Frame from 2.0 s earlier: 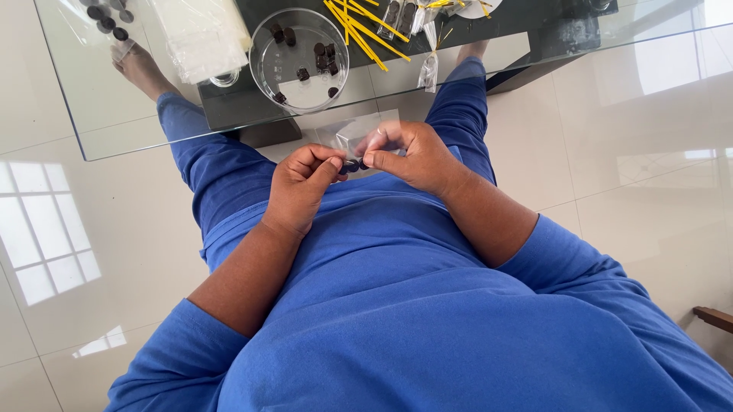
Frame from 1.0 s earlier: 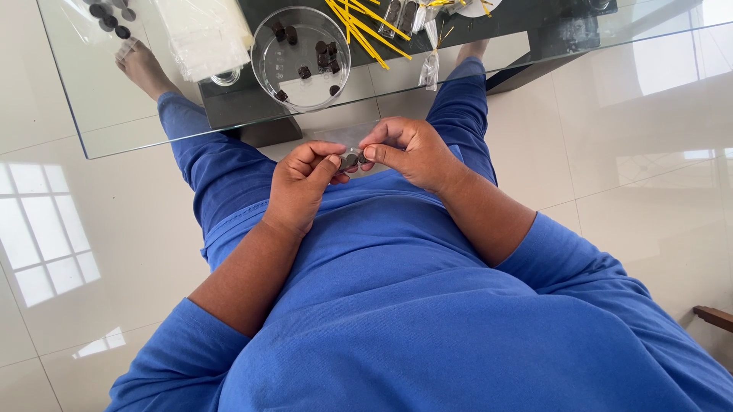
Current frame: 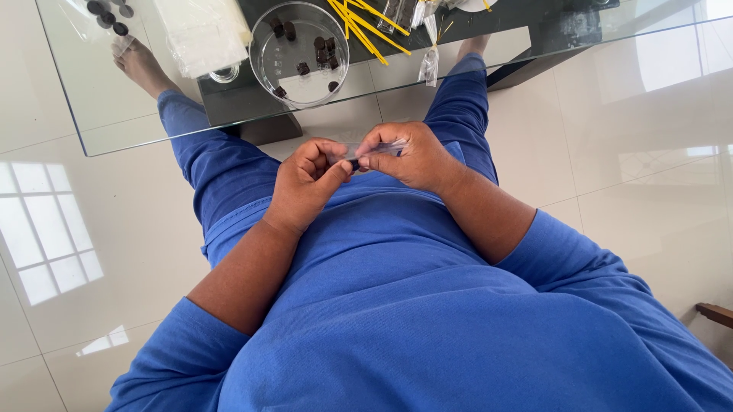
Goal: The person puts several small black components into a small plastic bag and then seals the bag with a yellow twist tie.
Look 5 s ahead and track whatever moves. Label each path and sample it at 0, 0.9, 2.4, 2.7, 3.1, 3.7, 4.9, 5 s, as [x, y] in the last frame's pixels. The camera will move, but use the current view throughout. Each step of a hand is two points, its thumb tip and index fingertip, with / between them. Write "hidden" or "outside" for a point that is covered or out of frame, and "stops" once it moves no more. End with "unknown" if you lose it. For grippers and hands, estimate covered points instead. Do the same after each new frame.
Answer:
left hand: [348, 165]/[347, 156] [339, 161]/[343, 152] [339, 158]/[342, 155] [343, 162]/[345, 154] [337, 160]/[340, 153] [335, 154]/[340, 149] [340, 163]/[341, 150] [337, 163]/[339, 151]

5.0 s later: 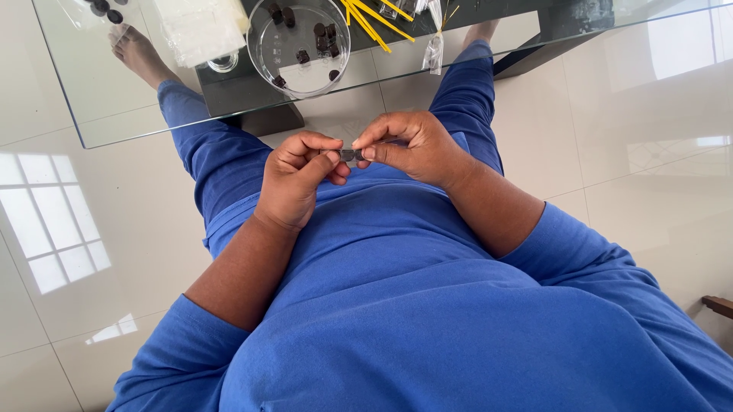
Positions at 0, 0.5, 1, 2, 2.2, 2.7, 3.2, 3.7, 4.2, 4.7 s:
small clear plastic bag with black components: [352, 154] [346, 159] [354, 156] [351, 158] [349, 157] [354, 183] [360, 165] [356, 165] [357, 161] [340, 154]
yellow twist tie: hidden hidden hidden hidden hidden hidden hidden hidden [388, 51] [426, 48]
left hand: [337, 155]/[339, 143] [329, 154]/[333, 144] [342, 157]/[345, 147] [345, 156]/[349, 151] [344, 156]/[349, 155] [358, 189]/[358, 184] [358, 175]/[361, 164] [354, 170]/[354, 173] [355, 167]/[357, 170] [340, 153]/[339, 161]
right hand: [361, 153]/[356, 146] [356, 168]/[353, 160] [363, 158]/[365, 152] [350, 153]/[355, 153] [350, 159]/[355, 157] [352, 189]/[348, 173] [355, 165]/[363, 160] [386, 84]/[382, 51] [407, 82]/[411, 76] [435, 61]/[439, 66]

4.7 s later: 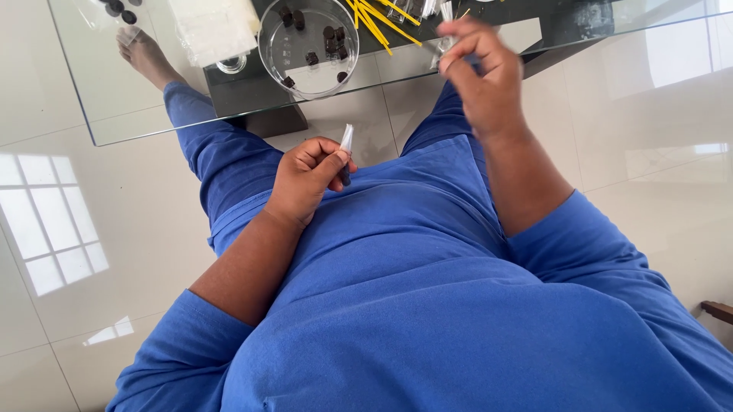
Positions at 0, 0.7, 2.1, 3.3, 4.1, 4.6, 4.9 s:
small clear plastic bag with black components: [346, 153] [350, 160] [351, 154] [364, 170] [365, 169] [366, 162] [364, 143]
yellow twist tie: [432, 50] [338, 166] [345, 161] [345, 165] hidden hidden [369, 156]
left hand: [346, 152]/[345, 160] [352, 166]/[354, 156] [347, 159]/[347, 154] [357, 175]/[360, 168] [357, 175]/[344, 119] [367, 170]/[377, 148] [362, 171]/[358, 173]
right hand: [441, 64]/[445, 68] [372, 160]/[377, 163] [374, 164]/[369, 151] [361, 182]/[366, 175] [359, 172]/[364, 172] [369, 170]/[376, 169] [366, 152]/[371, 153]

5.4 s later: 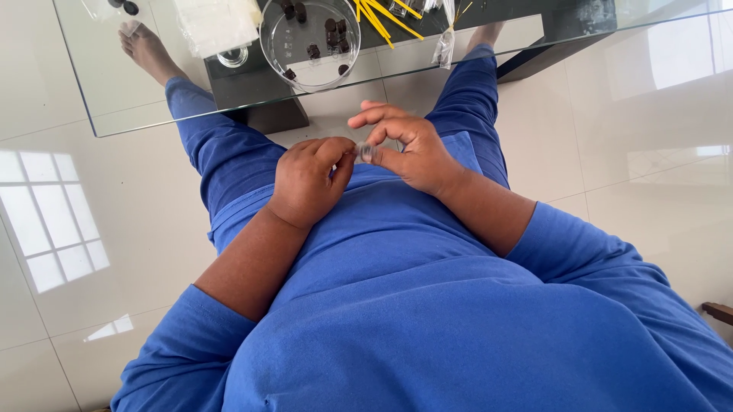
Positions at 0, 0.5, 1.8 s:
small clear plastic bag with black components: [365, 152] [358, 164] [379, 109]
yellow twist tie: [367, 153] [364, 157] [376, 115]
left hand: [349, 150]/[352, 148] [335, 128]/[349, 144] [366, 169]/[375, 186]
right hand: [359, 154]/[369, 154] [360, 152]/[364, 153] [385, 107]/[397, 108]

